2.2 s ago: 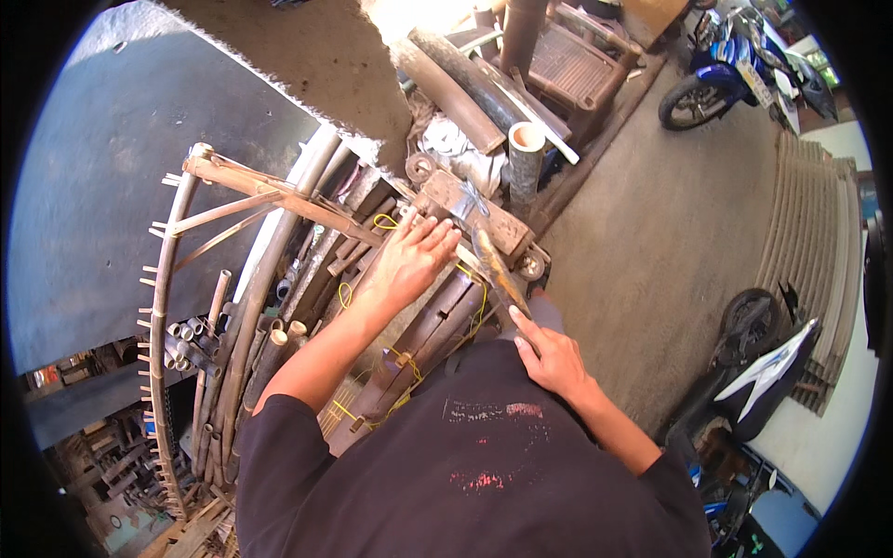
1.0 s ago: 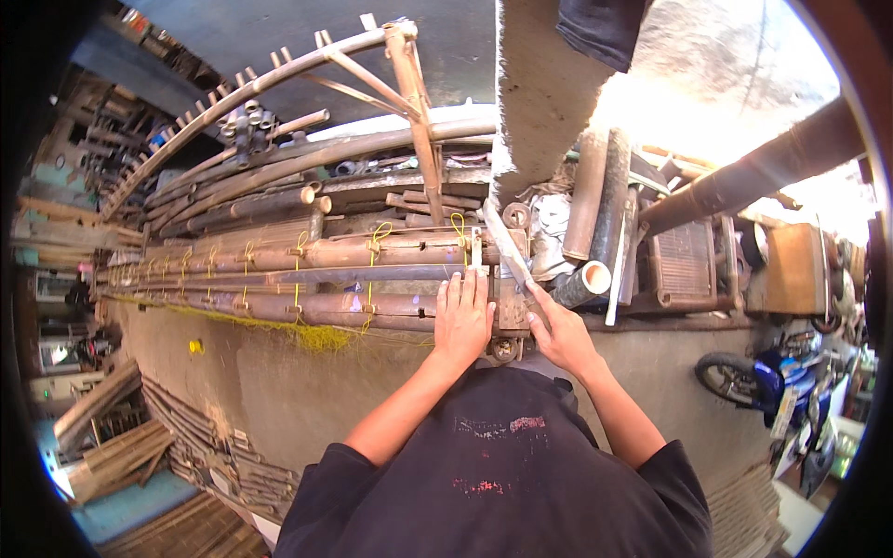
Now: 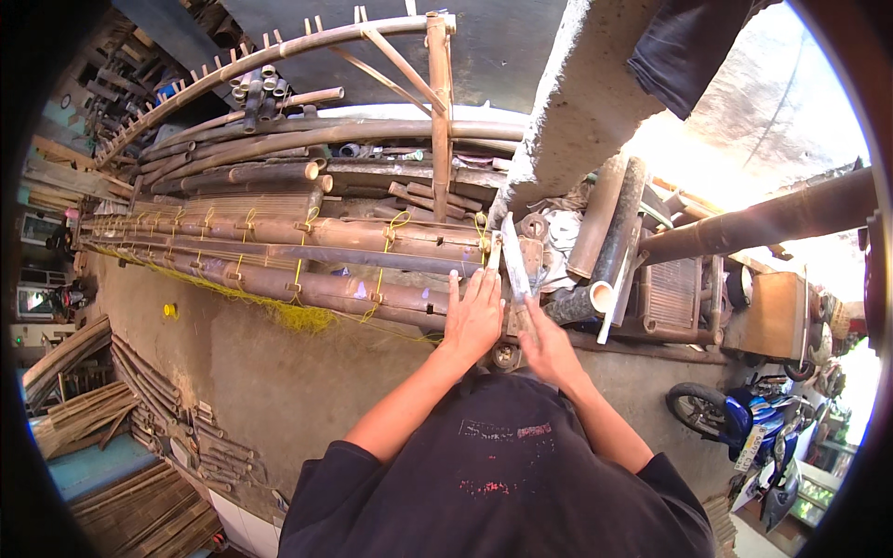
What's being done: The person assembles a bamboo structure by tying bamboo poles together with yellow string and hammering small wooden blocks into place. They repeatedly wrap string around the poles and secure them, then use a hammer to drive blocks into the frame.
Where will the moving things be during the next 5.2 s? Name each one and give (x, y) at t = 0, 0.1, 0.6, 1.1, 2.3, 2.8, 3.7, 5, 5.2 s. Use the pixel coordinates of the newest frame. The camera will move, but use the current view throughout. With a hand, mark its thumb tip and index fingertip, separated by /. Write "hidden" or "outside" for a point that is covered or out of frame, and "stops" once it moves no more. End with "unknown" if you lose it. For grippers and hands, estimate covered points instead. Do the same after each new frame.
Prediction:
machete with wooden handle: (516, 272) (524, 262) (528, 237) (507, 243) (535, 241) (530, 268) (532, 276) (521, 305) (521, 305)
long dark flat slat: (304, 252) (304, 252) (304, 252) (304, 252) (304, 252) (300, 253) (311, 252) (252, 249) (252, 249)
yellow string: (391, 232) (391, 232) (391, 232) (391, 232) (391, 232) (391, 232) (391, 232) (395, 227) (389, 250)
left hand: (501, 302)/(495, 277) (500, 304)/(495, 277) (498, 305)/(493, 278) (498, 306)/(494, 277) (496, 305)/(493, 277) (425, 272)/(426, 250) (443, 274)/(441, 254) (413, 204)/(403, 210) (417, 212)/(412, 217)
right hand: (528, 330)/(536, 292) (527, 327)/(538, 290) (542, 311)/(550, 274) (533, 309)/(536, 278) (537, 312)/(539, 279) (522, 324)/(526, 286) (513, 324)/(529, 291) (380, 311)/(402, 297) (397, 307)/(407, 305)

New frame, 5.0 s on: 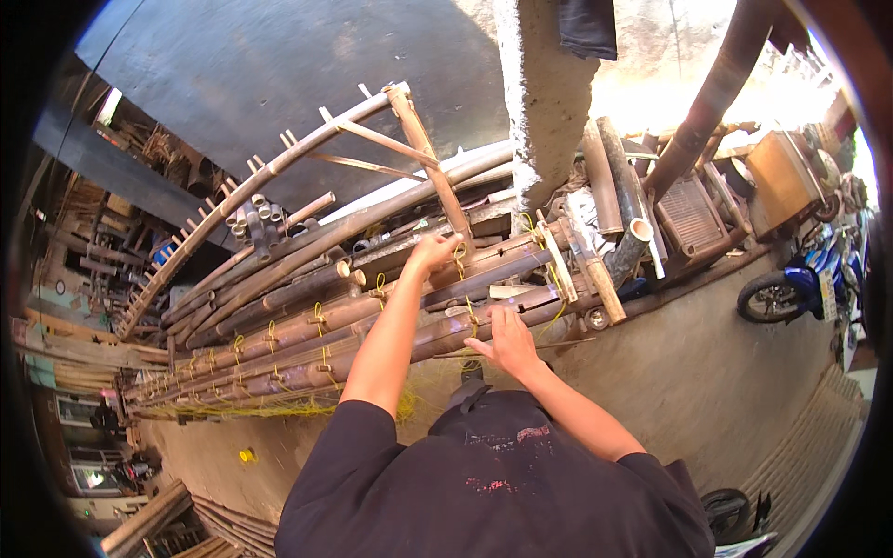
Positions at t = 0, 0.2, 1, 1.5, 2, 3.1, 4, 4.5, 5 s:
yellow string: (459, 261) (465, 278) (461, 289) (463, 263) (568, 371) (495, 342) (455, 301) (464, 279) (460, 276)
left hand: (462, 240)/(455, 251) (468, 246)/(465, 253) (465, 305)/(486, 290) (470, 298)/(480, 280) (478, 347)/(481, 324) (403, 433)/(394, 412) (451, 305)/(451, 295) (479, 300)/(470, 290) (473, 302)/(466, 289)
right hand: (479, 337)/(493, 315) (491, 329)/(499, 323) (481, 298)/(484, 301) (489, 247)/(469, 247) (714, 257)/(708, 233) (544, 345)/(563, 322) (461, 310)/(466, 307) (472, 270)/(473, 270) (478, 269)/(472, 271)

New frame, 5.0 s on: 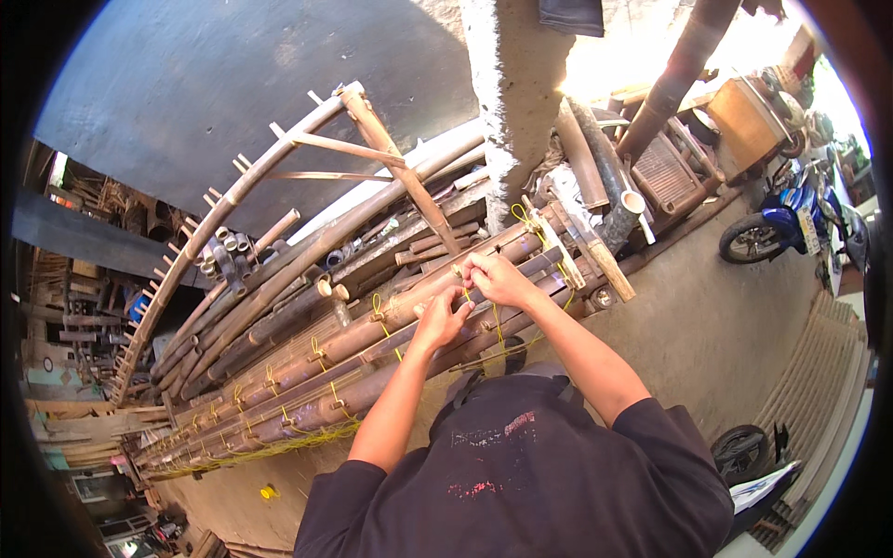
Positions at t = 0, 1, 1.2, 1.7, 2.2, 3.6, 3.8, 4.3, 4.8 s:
yellow string: (465, 286) (465, 288) (464, 283) (468, 283) (482, 302) (461, 282) stops
yellow string: (529, 220) (529, 220) (529, 220) (529, 220) (529, 220) (547, 252) (548, 263) (594, 225) (603, 288)
left hand: (475, 305)/(463, 291) (470, 299)/(465, 296) (466, 292)/(464, 293) (464, 289)/(465, 291) (459, 266)/(465, 269) (543, 240)/(538, 252) (535, 254)/(542, 241) (583, 251)/(579, 237) (569, 297)/(559, 263)
right hand: (475, 271)/(469, 274) (472, 273)/(468, 277) (474, 282)/(473, 280) (477, 283)/(480, 282) (480, 361)/(488, 363) (568, 287)/(565, 291) (566, 276)/(564, 280) (612, 227)/(606, 240) (655, 286)/(648, 299)

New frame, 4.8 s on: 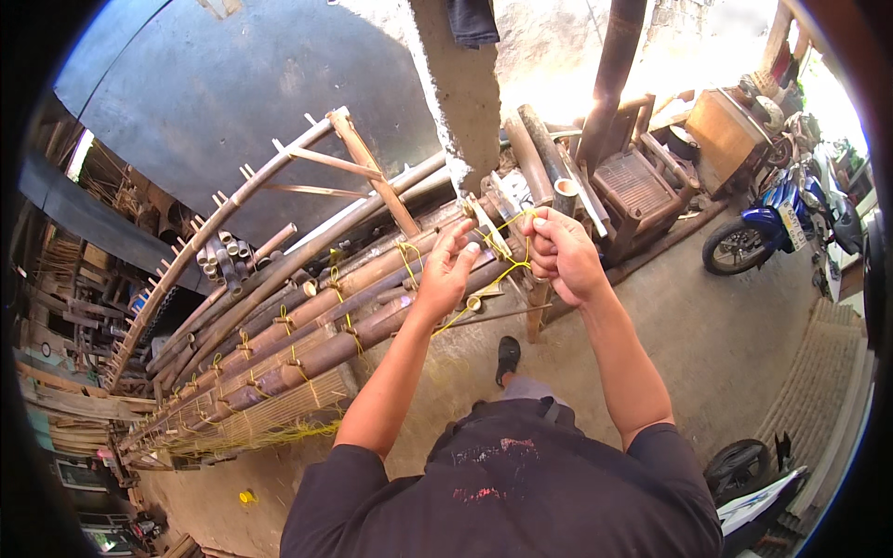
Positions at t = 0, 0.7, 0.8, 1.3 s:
yellow string: (511, 240) (576, 147) (578, 160) (452, 316)
left hand: (478, 248)/(475, 226) (540, 223)/(551, 226) (538, 238)/(546, 242) (377, 327)/(387, 327)
right hand: (539, 218)/(532, 228) (600, 132)/(596, 138) (609, 156)/(601, 162) (528, 308)/(531, 326)

